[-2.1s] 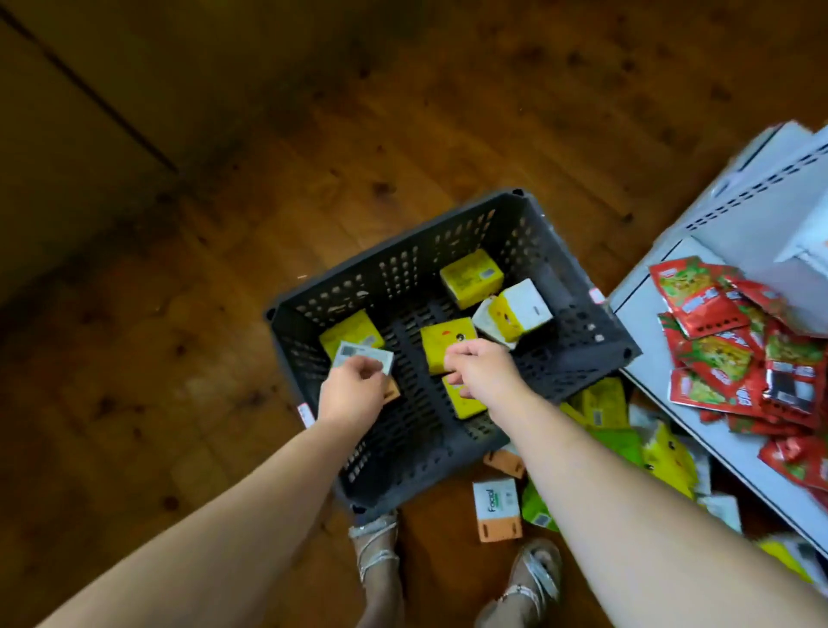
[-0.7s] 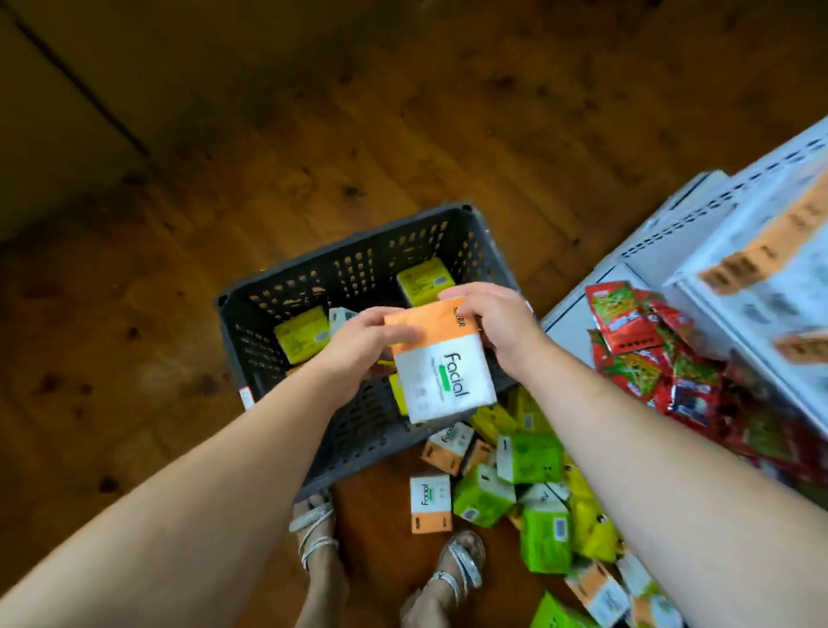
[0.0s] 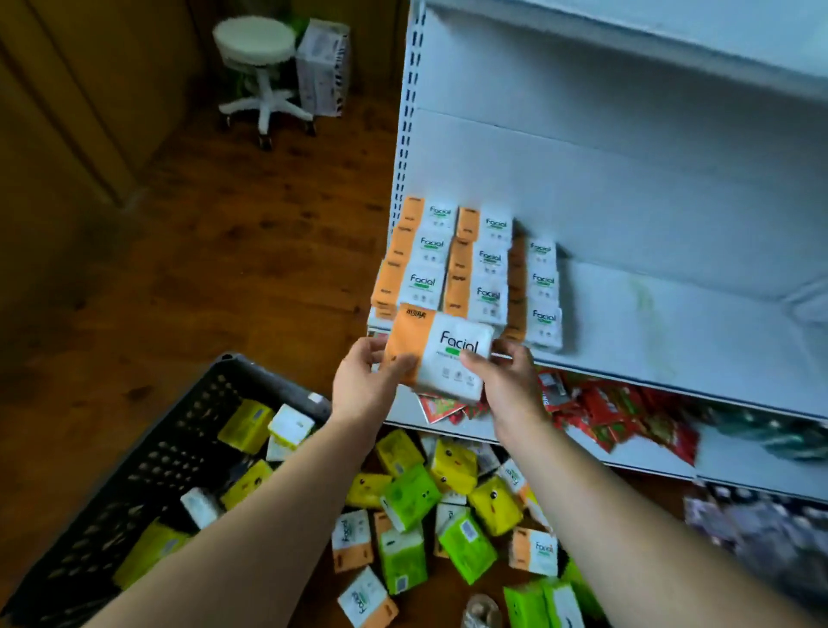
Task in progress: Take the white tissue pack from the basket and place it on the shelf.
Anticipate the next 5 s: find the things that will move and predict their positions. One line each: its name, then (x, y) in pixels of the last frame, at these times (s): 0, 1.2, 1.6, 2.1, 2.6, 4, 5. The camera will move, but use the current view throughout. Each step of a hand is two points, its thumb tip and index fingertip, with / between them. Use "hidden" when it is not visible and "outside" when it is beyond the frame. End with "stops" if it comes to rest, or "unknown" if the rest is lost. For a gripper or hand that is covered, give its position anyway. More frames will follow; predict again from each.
white and orange tissue pack: (439, 352) (547, 247) (543, 239) stops
white and orange tissue pack: (201, 506) (201, 506) (201, 506) (201, 506) (201, 506) (213, 504) (285, 360)
left hand: (414, 353)/(400, 347) (538, 258)/(532, 258) (544, 255)/(531, 252) (488, 267)/(473, 243) (201, 413)/(184, 396) (180, 533)/(176, 531) (241, 383)/(237, 370)
right hand: (457, 353)/(482, 342) (549, 265)/(555, 254) (543, 259)/(551, 252) (546, 269)/(551, 253) (256, 397)/(263, 375) (208, 503)/(200, 500) (313, 363)/(317, 356)

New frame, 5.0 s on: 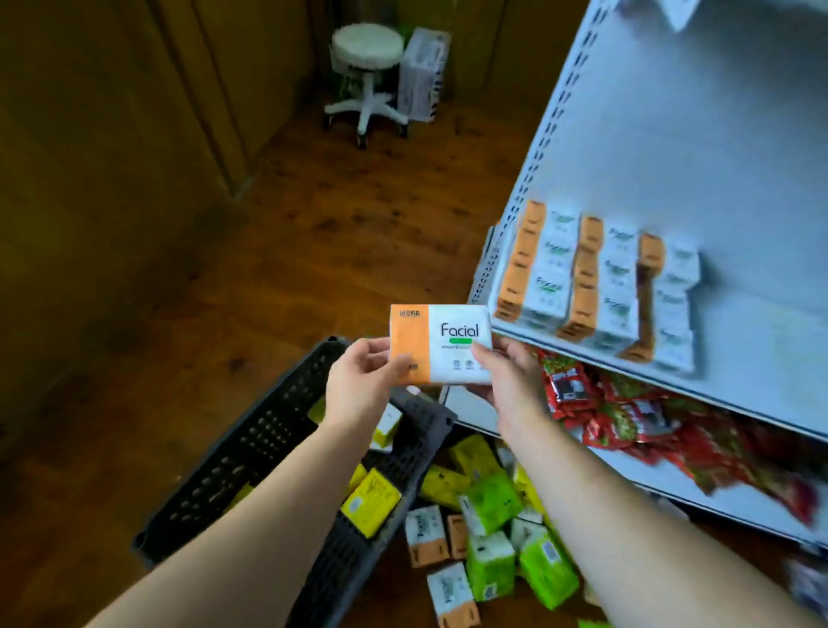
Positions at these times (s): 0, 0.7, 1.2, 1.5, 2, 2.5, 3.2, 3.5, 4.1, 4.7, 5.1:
white and orange tissue pack: (440, 343) (716, 297) (680, 293) (677, 287) stops
white and orange tissue pack: (262, 548) (262, 548) (262, 548) (262, 548) (262, 548) (262, 548) (273, 548) (285, 546) (282, 491) (450, 382) (686, 358)
left hand: (408, 359)/(403, 346) (695, 306)/(692, 302) (677, 300)/(663, 297) (684, 297)/(667, 288) (565, 289)/(548, 280) (208, 486)/(205, 470) (276, 560)/(265, 569) (274, 566)/(270, 573) (260, 514)/(251, 510) (412, 391)/(404, 388) (659, 354)/(648, 347)
right hand: (467, 350)/(473, 344) (729, 311)/(739, 309) (696, 305)/(700, 305) (702, 305)/(701, 303) (615, 292)/(608, 285) (284, 447)/(281, 445) (304, 527)/(304, 520) (297, 534)/(298, 527) (302, 476)/(297, 464) (485, 390)/(493, 372) (719, 374)/(735, 367)

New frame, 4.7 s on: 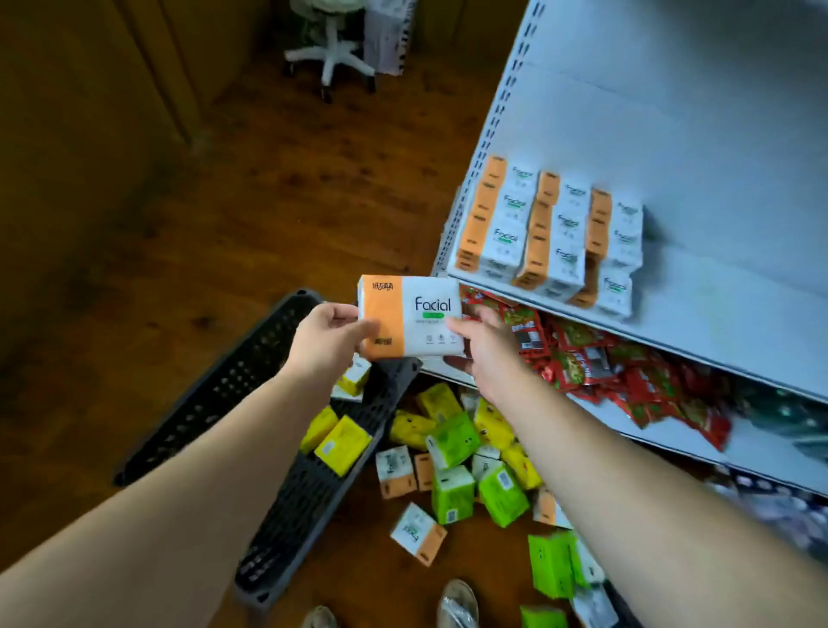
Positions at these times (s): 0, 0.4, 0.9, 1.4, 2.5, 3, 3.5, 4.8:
white and orange tissue pack: (410, 316) (618, 296) (637, 279) (618, 278) hidden hidden hidden hidden
white and orange tissue pack: (343, 392) (343, 392) (343, 392) (343, 392) (343, 392) (343, 392) (339, 386) (334, 302)
left hand: (375, 322)/(367, 318) (594, 291)/(586, 286) (622, 277)/(616, 277) (621, 288)/(606, 278) (315, 350)/(312, 344) (302, 401)/(303, 396) (330, 391)/(328, 386) (305, 294)/(305, 305)
right hand: (442, 323)/(449, 307) (644, 309)/(656, 302) (652, 294)/(649, 290) (636, 296)/(636, 290) (369, 336)/(365, 332) unknown

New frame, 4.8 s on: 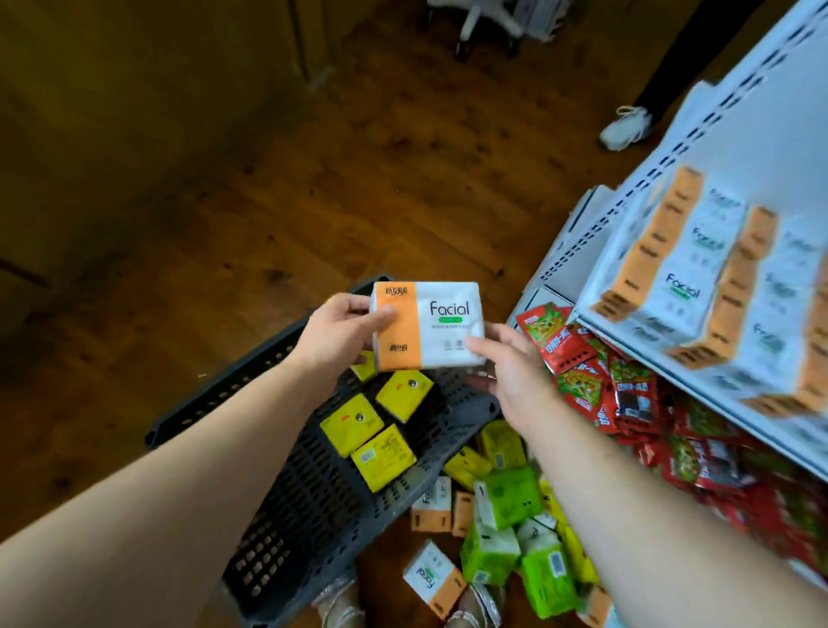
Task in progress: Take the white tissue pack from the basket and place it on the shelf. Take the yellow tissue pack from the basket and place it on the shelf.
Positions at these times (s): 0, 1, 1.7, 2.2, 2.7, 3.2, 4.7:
white and orange tissue pack: (428, 325) outside outside outside outside outside outside
left hand: (395, 306)/(390, 317) outside outside outside outside outside (362, 470)/(368, 470)
right hand: (461, 344)/(463, 332) outside outside outside outside outside (386, 427)/(405, 430)

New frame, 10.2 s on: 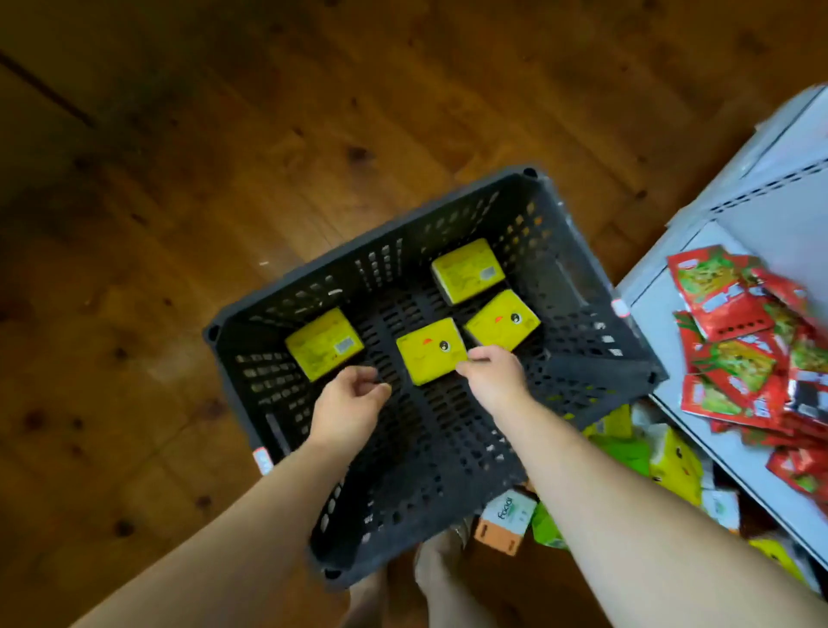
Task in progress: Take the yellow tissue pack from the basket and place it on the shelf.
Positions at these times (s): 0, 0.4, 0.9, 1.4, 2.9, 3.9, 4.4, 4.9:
left hand: (385, 383)/(378, 375) (411, 362)/(411, 356) (386, 308)/(384, 322) unknown
right hand: (456, 361)/(465, 352) (437, 338)/(445, 332) (462, 303)/(472, 303) unknown

